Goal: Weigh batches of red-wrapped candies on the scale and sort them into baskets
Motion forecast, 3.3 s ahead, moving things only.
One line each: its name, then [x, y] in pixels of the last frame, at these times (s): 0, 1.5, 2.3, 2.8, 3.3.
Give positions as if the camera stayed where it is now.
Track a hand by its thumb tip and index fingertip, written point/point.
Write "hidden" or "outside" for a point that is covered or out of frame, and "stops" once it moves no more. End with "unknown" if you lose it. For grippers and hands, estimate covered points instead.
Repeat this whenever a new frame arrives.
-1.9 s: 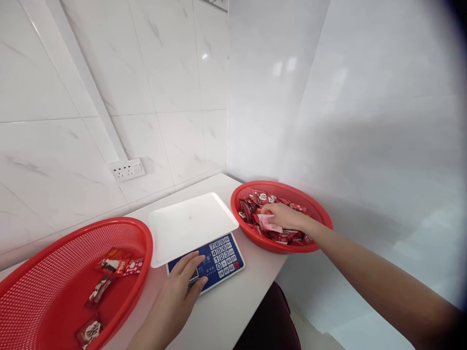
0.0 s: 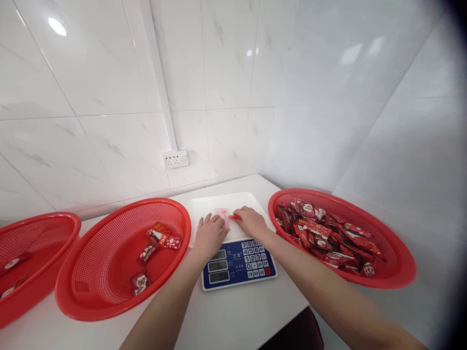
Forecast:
dark red candy packet with white label: hidden hidden [324, 221] [301, 215] [243, 247]
left hand: [227, 229]/[227, 226] [228, 260]/[229, 257] [237, 262]/[238, 260] [256, 252]/[256, 245] [242, 248]/[240, 251]
right hand: [236, 218]/[233, 218] [321, 240]/[312, 223] [320, 226]/[316, 215] [297, 221]/[294, 213] [245, 240]/[245, 246]

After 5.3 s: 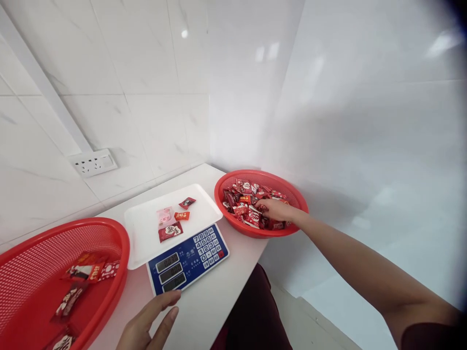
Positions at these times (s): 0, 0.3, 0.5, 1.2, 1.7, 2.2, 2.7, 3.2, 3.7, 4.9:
small orange-red candy: hidden hidden hidden [202, 247] [160, 254] [157, 235] [154, 221] [153, 219] [152, 214] [152, 214]
dark red candy packet with white label: hidden hidden hidden [220, 250] [211, 283] [233, 285] [238, 285] [239, 287] [237, 288] [161, 268]
right hand: [263, 217]/[254, 208] [261, 195]/[256, 189] [260, 192]/[256, 187] [214, 249]/[200, 235] [202, 267]/[196, 253] [222, 270]/[215, 263] [227, 270]/[219, 264] [230, 273]/[221, 266] [227, 273]/[220, 266] [177, 246]/[170, 232]

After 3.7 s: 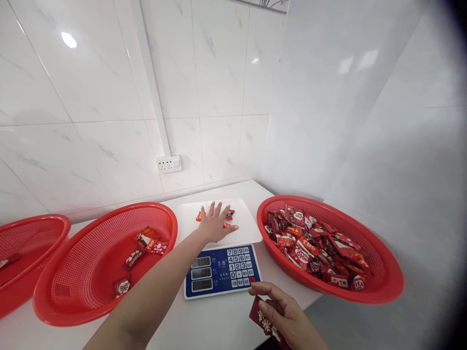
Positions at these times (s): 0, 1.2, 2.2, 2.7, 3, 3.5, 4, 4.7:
small orange-red candy: [228, 226] [216, 224] [224, 225] stops
dark red candy packet with white label: [266, 321] [199, 260] [200, 233] [201, 224] [198, 223] [196, 221] stops
left hand: [240, 226]/[230, 207] [196, 257]/[197, 259] [190, 229]/[197, 228] [206, 227]/[208, 226] [213, 252]/[216, 242] [214, 237]/[209, 222] [213, 242]/[206, 226] [196, 300]/[201, 286]
right hand: [257, 300]/[249, 288] [214, 248]/[210, 232] [227, 222]/[223, 215] [234, 246]/[226, 231] [234, 263]/[230, 247] [224, 239]/[223, 224] [225, 243]/[224, 227] [228, 281]/[224, 261]

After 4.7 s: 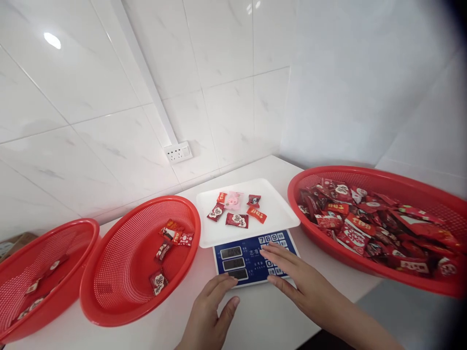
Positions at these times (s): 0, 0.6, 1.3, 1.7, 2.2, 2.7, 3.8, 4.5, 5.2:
left hand: [234, 299]/[237, 283] [243, 292]/[247, 278] [230, 305]/[236, 294] [237, 301]/[243, 289] [237, 251]/[229, 229] [230, 247]/[223, 227] [230, 246]/[222, 223] [242, 231]/[234, 212] [245, 216]/[235, 200]
right hand: [269, 278]/[258, 254] [269, 275]/[257, 253] [271, 252]/[263, 234] [267, 252]/[260, 234] [257, 230]/[254, 215] [248, 212]/[248, 201] [237, 201]/[236, 191] [244, 214]/[241, 201] [256, 215]/[247, 205]

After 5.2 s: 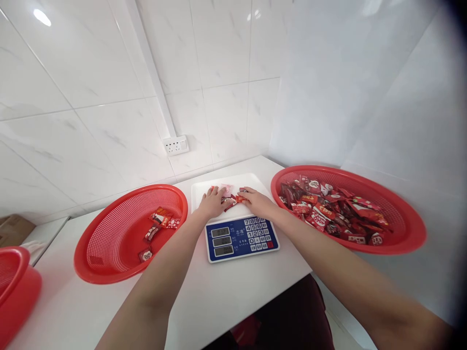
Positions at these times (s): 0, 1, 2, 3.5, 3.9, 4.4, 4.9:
left hand: [234, 201]/[226, 189] [219, 217]/[214, 202] [226, 203]/[221, 201] [213, 247]/[216, 238] [206, 269]/[210, 262] [214, 273]/[220, 267] [213, 272]/[220, 264]
right hand: [243, 200]/[236, 193] [261, 234]/[253, 223] [268, 250]/[257, 239] [260, 258]/[250, 248] [243, 260]/[233, 249] [243, 233]/[237, 225] [230, 214]/[227, 205]

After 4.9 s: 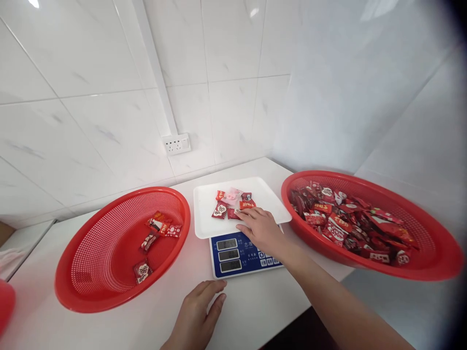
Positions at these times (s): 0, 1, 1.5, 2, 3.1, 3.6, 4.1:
right hand: [239, 224]/[234, 214] [233, 201]/[223, 202] [251, 201]/[240, 196] [247, 202]/[239, 194] [296, 263]/[283, 243] [293, 261]/[280, 244] [286, 262]/[274, 245]

